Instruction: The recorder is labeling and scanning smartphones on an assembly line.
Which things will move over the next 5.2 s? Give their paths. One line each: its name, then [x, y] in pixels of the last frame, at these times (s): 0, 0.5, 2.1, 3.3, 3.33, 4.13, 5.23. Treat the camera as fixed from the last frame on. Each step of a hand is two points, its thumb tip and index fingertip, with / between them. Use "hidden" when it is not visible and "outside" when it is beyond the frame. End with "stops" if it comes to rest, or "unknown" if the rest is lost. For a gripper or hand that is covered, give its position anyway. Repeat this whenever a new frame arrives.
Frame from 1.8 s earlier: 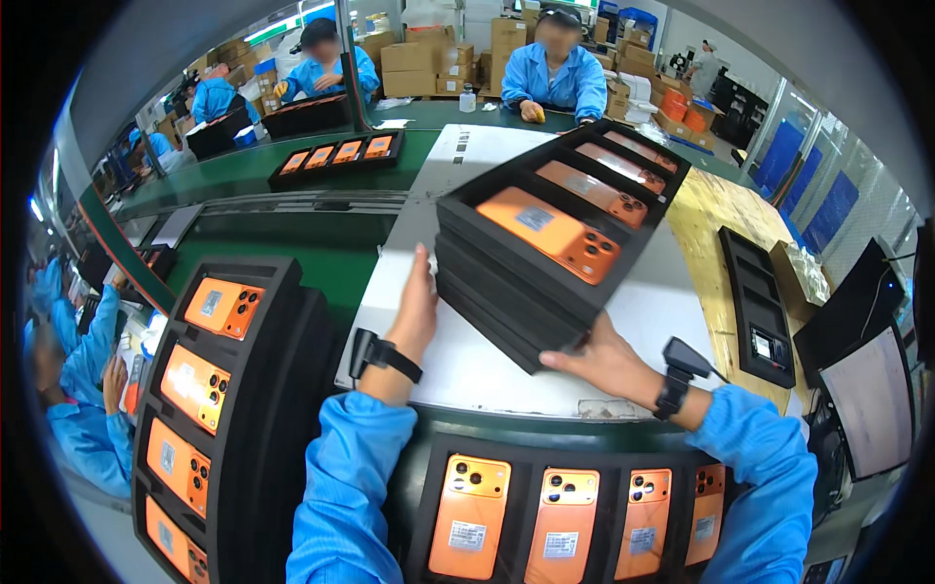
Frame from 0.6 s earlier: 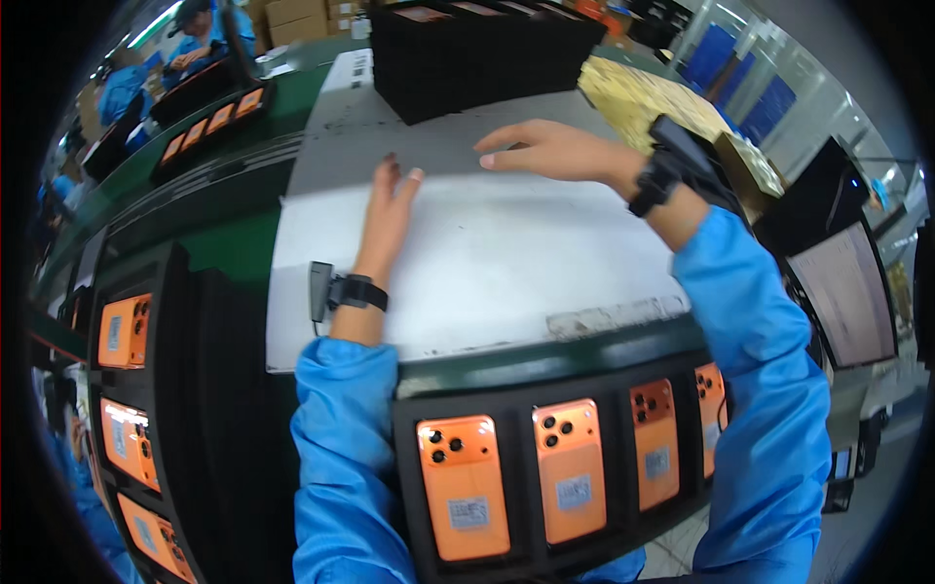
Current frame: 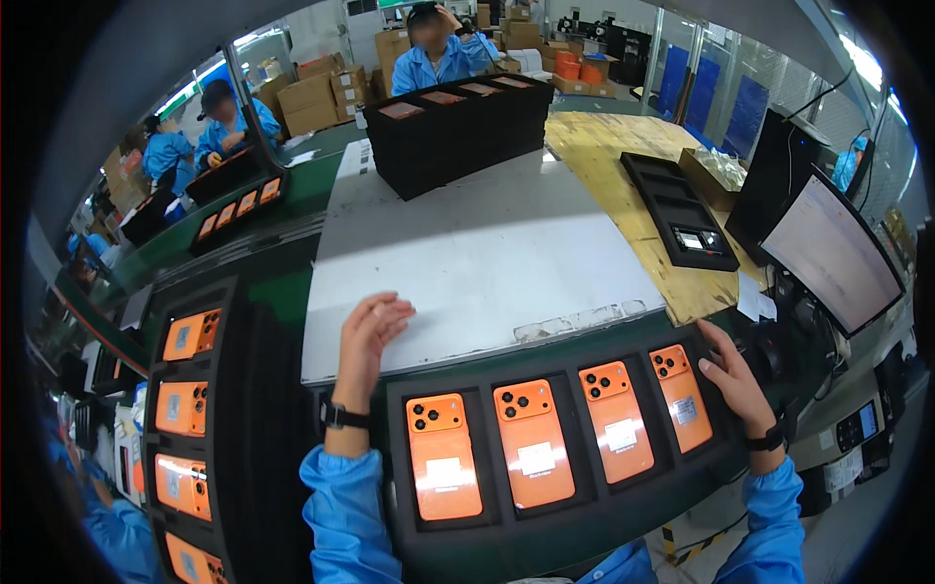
white barcode label strip: hidden hidden [850, 469] [850, 469] [850, 469] [831, 477] [777, 474]
left hand: [383, 305]/[397, 294] [398, 391]/[416, 382] unknown
right hand: [706, 363]/[703, 322] [697, 329]/[672, 320] [671, 318]/[649, 320] [675, 317]/[656, 328] [675, 317]/[656, 327] [832, 473]/[833, 468] [770, 474]/[765, 456]

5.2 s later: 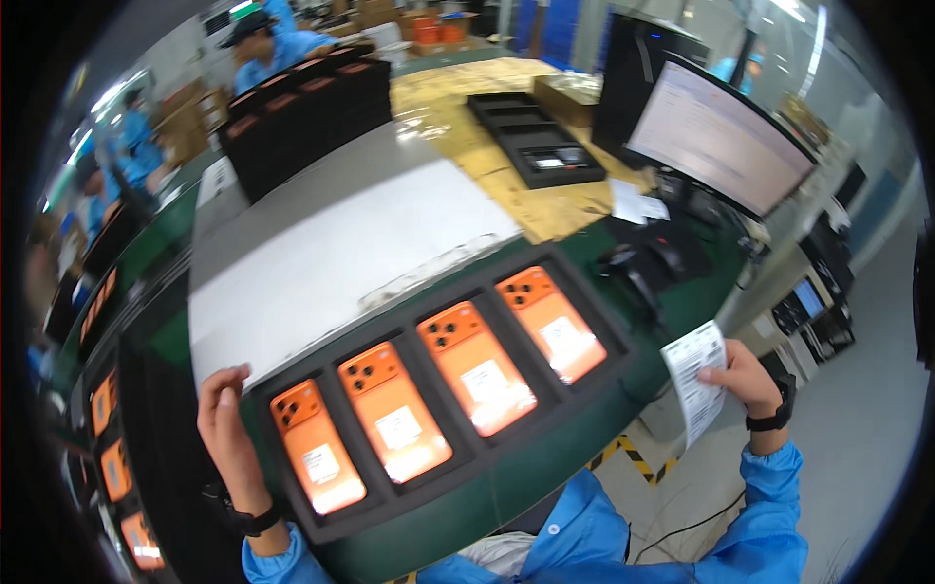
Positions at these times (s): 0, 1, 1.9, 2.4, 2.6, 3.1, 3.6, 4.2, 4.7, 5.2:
orange smartphone: [551, 323] [551, 323] [551, 323] [551, 323] [551, 323] [538, 292] [540, 317] [548, 310] stops
white barcode label strip: [697, 380] [454, 439] [470, 413] [549, 375] [617, 391] [614, 362] [596, 376] [602, 378] [506, 410] [482, 443]
white barcode label: hidden hidden hidden [569, 334] [614, 298] [575, 271] [543, 285] [557, 282] stops
left hand: [225, 390]/[237, 374] [472, 431]/[462, 395] [475, 405]/[461, 405] [491, 384]/[478, 383] [587, 383]/[563, 382] [578, 351]/[567, 345] [560, 367]/[539, 369] [543, 383]/[516, 383] [472, 403]/[451, 400] [482, 421]/[468, 402]
right hand: [697, 377]/[685, 359] [507, 427]/[489, 407] [500, 389]/[503, 383] [576, 322]/[570, 311] [626, 288]/[622, 269] [606, 271]/[589, 260] [564, 313]/[552, 280] [589, 281]/[579, 263] [528, 392]/[521, 365] [498, 397]/[496, 391]

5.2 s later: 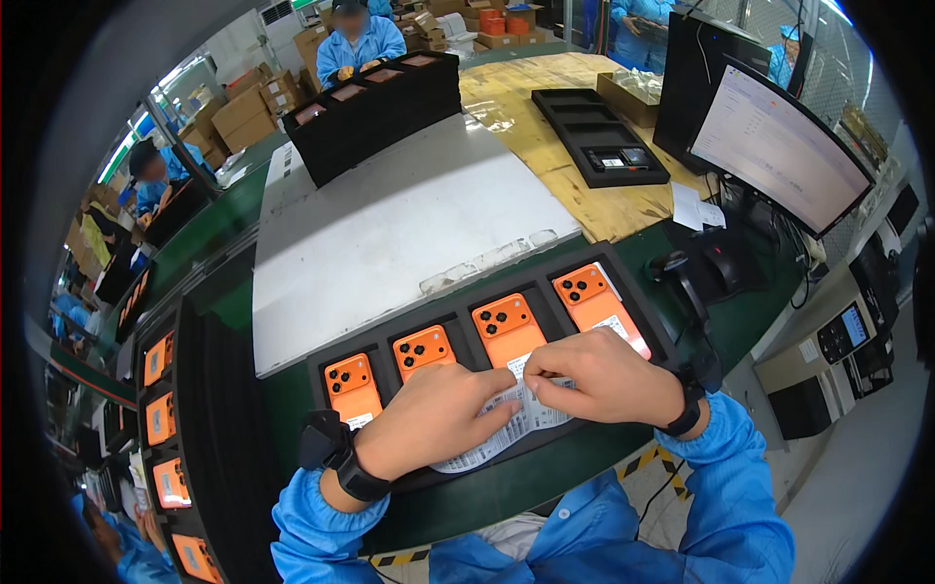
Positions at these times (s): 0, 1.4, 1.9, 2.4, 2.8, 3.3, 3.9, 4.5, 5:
orange smartphone: [511, 337] [496, 326] [488, 325] [504, 334] [510, 364] stops
orange smartphone: [425, 353] [425, 353] [425, 353] [425, 353] [425, 353] [425, 353] [425, 353] [435, 362] [403, 363]
white barcode label strip: [501, 423] [510, 419] [505, 422] [501, 416] [498, 385] [491, 411] [479, 395] [465, 430] [414, 440]
white barcode label: hidden hidden hidden hidden hidden hidden [541, 376] [518, 336] [441, 350]
left hand: [518, 408]/[508, 388] [521, 402]/[509, 394] [519, 404]/[504, 397] [522, 402]/[511, 393] [490, 379]/[482, 371] [501, 393]/[499, 384] [490, 371]/[484, 372] [473, 409]/[476, 400] [405, 421]/[423, 419]
right hand: [535, 387]/[535, 381] [557, 312]/[546, 292] [526, 370]/[513, 324] [544, 382]/[533, 341] [542, 384]/[548, 371] [508, 378]/[514, 375] [522, 342]/[529, 350] [541, 327]/[532, 316] [481, 352]/[477, 320]

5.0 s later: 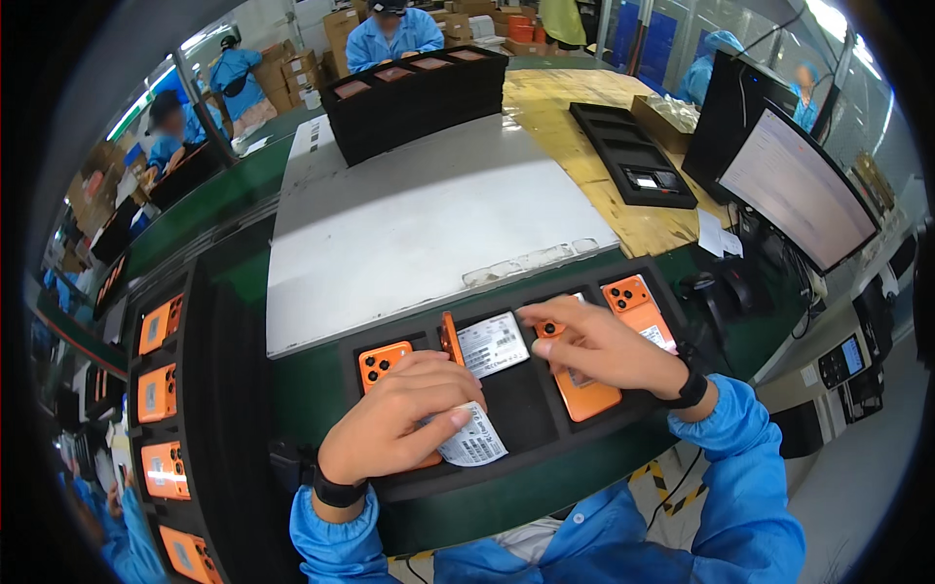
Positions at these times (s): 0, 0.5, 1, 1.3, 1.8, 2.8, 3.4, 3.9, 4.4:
orange smartphone: [456, 355] [469, 370] [489, 390] stops
orange smartphone: [389, 377] [389, 377] [389, 377] [389, 377] [389, 377] [402, 408] [379, 400] [393, 396] [352, 262]
white barcode label strip: [472, 437] [479, 439] [486, 371] [485, 344] [488, 349] [482, 338] [416, 359] [416, 360] [370, 239]
left hand: [468, 416]/[479, 414] [481, 417]/[487, 410] [416, 353]/[411, 360] [386, 358]/[386, 362] [387, 362]/[387, 367] [445, 429]/[439, 422] [386, 406]/[375, 411] [392, 406]/[386, 409] [373, 458]/[343, 415]
right hand: [538, 349]/[527, 318] [522, 344]/[504, 313] [482, 370]/[451, 334] [489, 352]/[470, 328] [486, 357]/[476, 338] [481, 331]/[475, 326] [426, 356]/[408, 360] [420, 412]/[404, 365] [680, 340]/[685, 314]

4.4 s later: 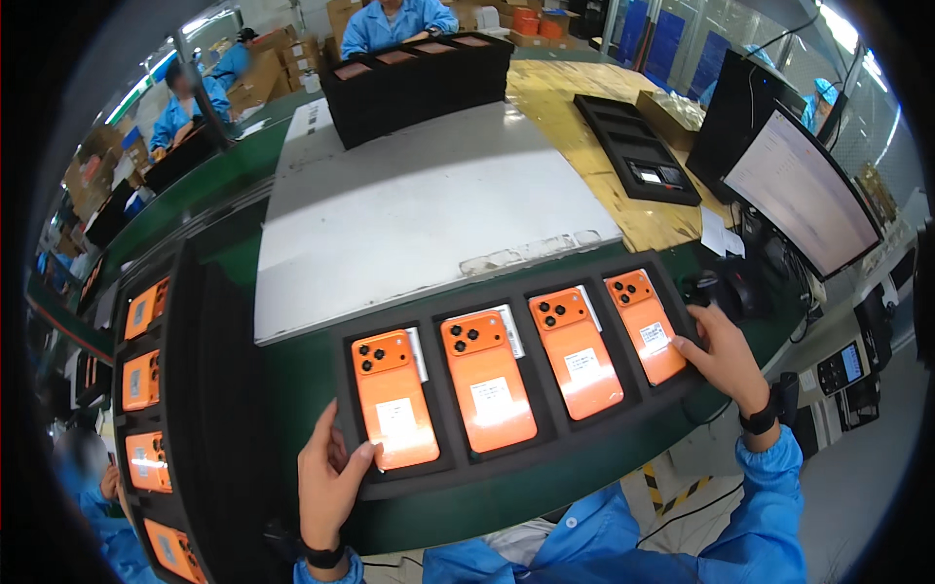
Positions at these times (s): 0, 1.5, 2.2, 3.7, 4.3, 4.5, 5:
black foam tray of four phones: [536, 368] [451, 221] stops
black handheld barcode scanner: [704, 289] [704, 289] [704, 289] [696, 358] [678, 363] [635, 374] [544, 400]
left hand: [367, 449]/[338, 403] [402, 304]/[392, 286] [408, 300]/[405, 292] [434, 320]/[424, 328] [435, 319]/[425, 328] stops
right hand: [686, 339]/[691, 314] [602, 259]/[599, 252] [675, 257]/[674, 244] [702, 390]/[696, 337] [686, 403]/[675, 345] [653, 418]/[639, 361] [573, 446]/[551, 379]

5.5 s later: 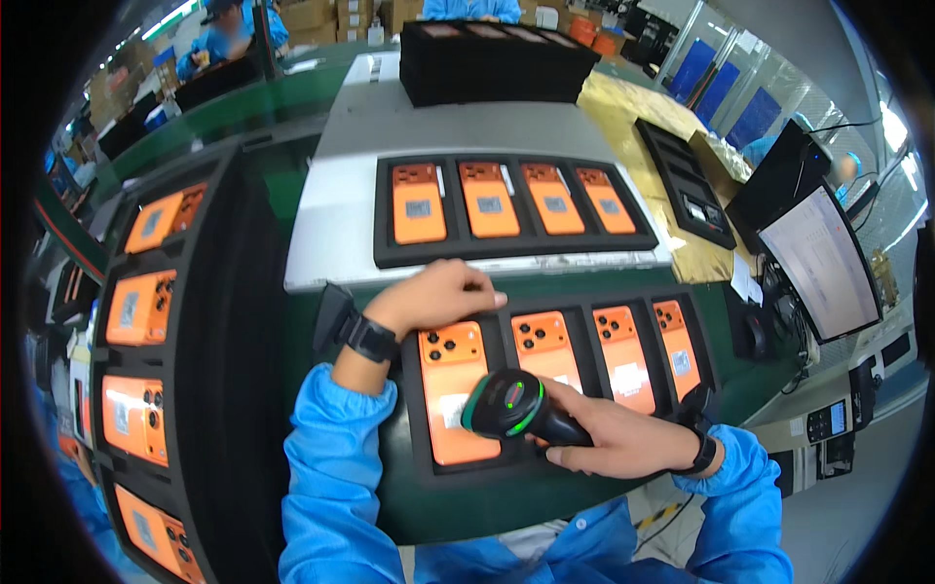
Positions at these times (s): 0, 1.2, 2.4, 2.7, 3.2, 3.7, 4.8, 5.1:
black handheld barcode scanner: [519, 409] [713, 320] [721, 317] stops
left hand: [502, 302]/[486, 303] [491, 307]/[473, 309] [472, 304]/[463, 310] [479, 303]/[468, 309] [477, 303]/[466, 310] [478, 302]/[465, 310] [474, 306]/[463, 310] [470, 309]/[462, 314]
right hand: [553, 457]/[527, 377] [715, 317]/[729, 289] [650, 283]/[637, 280] [654, 284]/[644, 283] [656, 281]/[644, 283] [656, 281]/[643, 283] [655, 281]/[643, 283] [649, 285]/[639, 289]

